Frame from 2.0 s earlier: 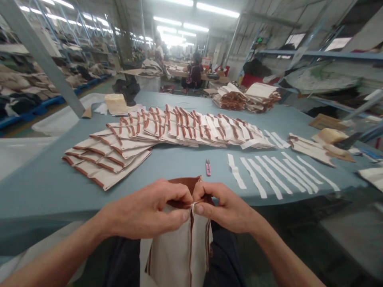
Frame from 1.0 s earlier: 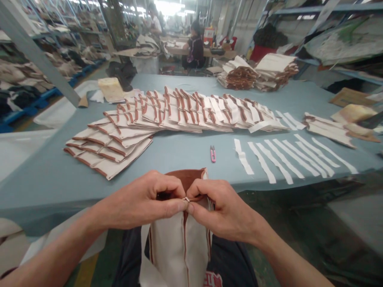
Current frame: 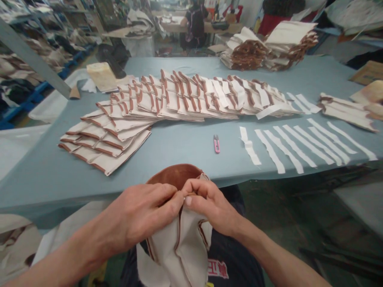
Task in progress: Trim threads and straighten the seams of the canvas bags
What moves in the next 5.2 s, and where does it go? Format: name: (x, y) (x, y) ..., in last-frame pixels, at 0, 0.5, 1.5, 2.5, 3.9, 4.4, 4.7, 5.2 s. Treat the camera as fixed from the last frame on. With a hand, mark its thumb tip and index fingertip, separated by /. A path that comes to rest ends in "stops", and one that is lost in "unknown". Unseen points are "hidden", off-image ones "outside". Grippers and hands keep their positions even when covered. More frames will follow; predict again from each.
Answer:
cream canvas bag with brown trim: (178, 233) (175, 231) (175, 226) (206, 238) (190, 230) (188, 227) (186, 233) (184, 246)
left hand: (170, 203)/(183, 201) (164, 206)/(172, 210) (133, 193)/(136, 206) (204, 205)/(203, 214) (177, 204)/(184, 211) (172, 204)/(183, 205) (183, 207)/(181, 218) (194, 218)/(181, 235)
right hand: (182, 202)/(188, 205) (190, 208)/(188, 211) (200, 214)/(214, 219) (206, 206)/(216, 205) (194, 206)/(196, 207) (193, 208)/(196, 212) (197, 206)/(196, 217) (200, 219)/(201, 228)

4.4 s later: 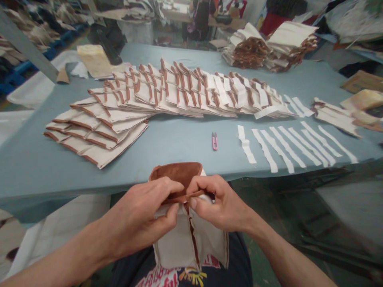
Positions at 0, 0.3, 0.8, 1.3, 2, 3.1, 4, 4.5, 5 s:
cream canvas bag with brown trim: (187, 223) (186, 229) (184, 242) (181, 251) (183, 249) (179, 226) (175, 231) (190, 231) (218, 264)
left hand: (170, 200)/(182, 201) (183, 203)/(180, 214) (194, 214)/(180, 231) (179, 220)/(176, 243) (174, 232)/(180, 253) (175, 215)/(164, 240) (190, 253)/(163, 246) (173, 248)/(161, 270) (134, 272)/(144, 242)
right hand: (192, 204)/(195, 208) (197, 202)/(196, 213) (200, 215)/(201, 225) (192, 232)/(200, 234) (202, 249)/(200, 247) (184, 219)/(190, 224) (193, 223)/(186, 237) (193, 241)/(197, 225) (247, 273)/(291, 248)

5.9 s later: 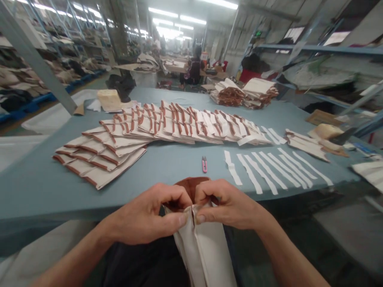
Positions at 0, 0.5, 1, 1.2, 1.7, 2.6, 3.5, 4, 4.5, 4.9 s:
cream canvas bag with brown trim: (202, 239) (195, 241) (194, 241) (194, 244) (184, 256) (181, 241) (192, 257) outside outside (182, 275)
left hand: (189, 220)/(186, 226) (190, 221)/(183, 231) (187, 223)/(184, 236) (188, 226)/(186, 242) (178, 241)/(167, 247) (163, 215)/(160, 231) (189, 232)/(183, 251) (201, 261)/(192, 276) (165, 249)/(161, 260) (193, 221)/(166, 248)
right hand: (190, 225)/(206, 216) (187, 230)/(198, 221) (186, 235)/(201, 224) (188, 234)/(204, 232) (183, 238)/(190, 242) (182, 219)/(185, 225) (198, 246)/(211, 250) (226, 270)/(222, 286) (176, 261)/(186, 275) (192, 233)/(205, 249)

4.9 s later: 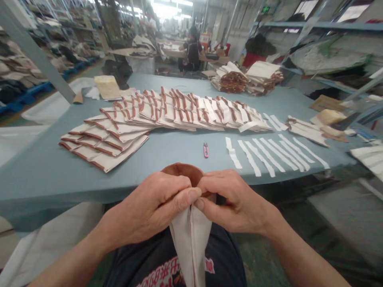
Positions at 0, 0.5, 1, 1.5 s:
cream canvas bag with brown trim: (189, 227) (188, 207) (189, 195) (184, 183)
left hand: (197, 187)/(174, 208) (185, 186)/(168, 207) (182, 178)/(169, 201) (179, 165)/(172, 191)
right hand: (196, 198)/(208, 210) (190, 193)/(191, 211) (199, 180)/(194, 202) (177, 171)/(194, 189)

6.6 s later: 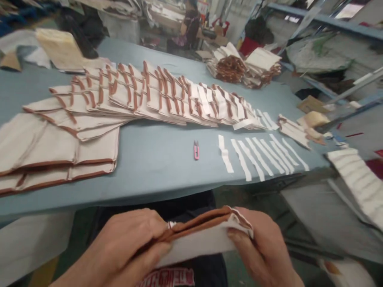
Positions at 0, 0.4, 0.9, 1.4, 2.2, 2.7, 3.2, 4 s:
cream canvas bag with brown trim: (197, 238) (176, 233) (171, 235) (166, 229) (160, 225) (150, 232) (151, 238) (141, 240)
right hand: (225, 228)/(213, 223) (187, 235)/(181, 233) (176, 230)/(178, 236) (182, 234)/(175, 231) (174, 234)/(167, 226) (156, 235)/(165, 232) (154, 232)/(161, 240) (138, 249)/(144, 260)

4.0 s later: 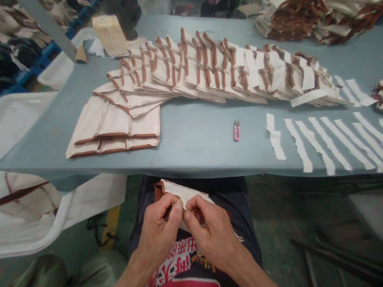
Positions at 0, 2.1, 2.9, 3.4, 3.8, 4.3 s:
cream canvas bag with brown trim: (186, 203) hidden hidden (224, 162) (241, 201) (225, 196)
white tape strip: (275, 136) (275, 136) (272, 135) (282, 110) (238, 155) (211, 150)
right hand: (183, 209)/(188, 220) (252, 121)/(250, 133) (266, 114)/(270, 114) (285, 101)/(281, 114) (246, 153)/(245, 160) (219, 155)/(216, 159)

